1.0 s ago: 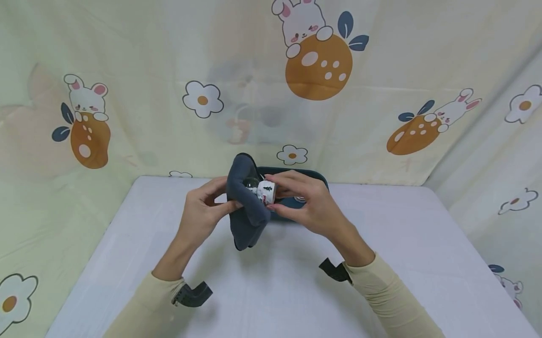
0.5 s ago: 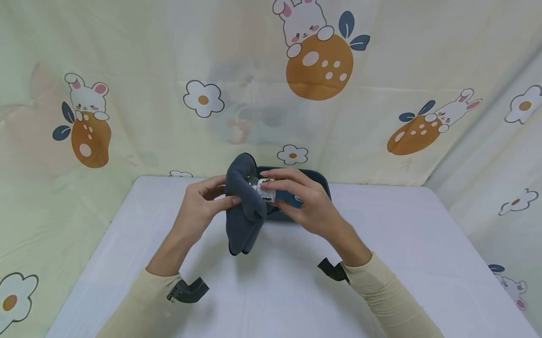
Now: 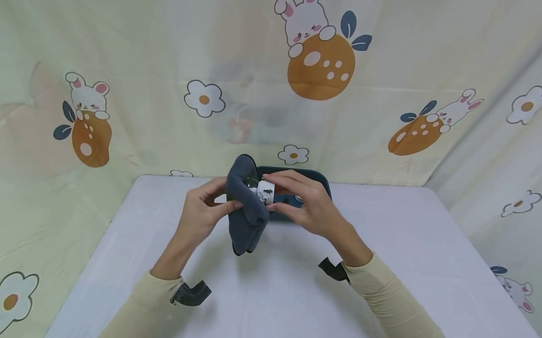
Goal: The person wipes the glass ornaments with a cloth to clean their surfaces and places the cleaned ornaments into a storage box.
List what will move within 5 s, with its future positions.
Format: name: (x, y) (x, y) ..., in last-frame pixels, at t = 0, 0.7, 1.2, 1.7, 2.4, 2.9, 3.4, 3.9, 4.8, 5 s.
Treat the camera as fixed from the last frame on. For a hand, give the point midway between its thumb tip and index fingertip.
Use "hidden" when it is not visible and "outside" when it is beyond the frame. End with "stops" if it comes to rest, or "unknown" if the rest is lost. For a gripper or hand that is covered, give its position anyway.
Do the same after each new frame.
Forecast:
dark blue-gray cloth: (246, 206) (250, 202) (249, 204) (250, 205) (249, 199) (252, 205) (255, 213) (245, 203) stops
glass snow globe with white base: (259, 191) (265, 190) (264, 189) (264, 191) (264, 186) (269, 194) (269, 185) (265, 185) stops
right hand: (277, 193) (280, 185) (280, 193) (276, 197) (273, 187) (272, 191) (281, 179) (280, 186) (277, 188) (274, 186)

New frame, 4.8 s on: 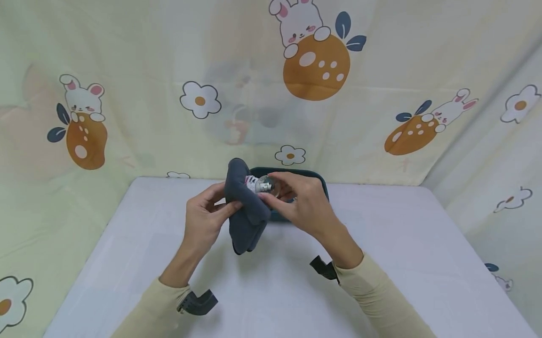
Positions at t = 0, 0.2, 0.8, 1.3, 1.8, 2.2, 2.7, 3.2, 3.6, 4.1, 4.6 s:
dark blue-gray cloth: (246, 207) (245, 203) (242, 202) (244, 205) (245, 203) (243, 197) (243, 204) (246, 207) (247, 204) (245, 204) (223, 206)
glass snow globe with white base: (261, 184) (260, 183) (257, 186) (259, 188) (261, 185) (260, 184) (259, 186) (262, 184) (263, 183) (261, 184) (272, 178)
left hand: (249, 193) (248, 191) (245, 188) (247, 189) (248, 192) (247, 188) (247, 187) (250, 190) (250, 191) (248, 188) (229, 190)
right hand: (273, 188) (271, 186) (271, 190) (272, 194) (275, 183) (272, 186) (271, 192) (274, 186) (277, 184) (273, 186) (281, 175)

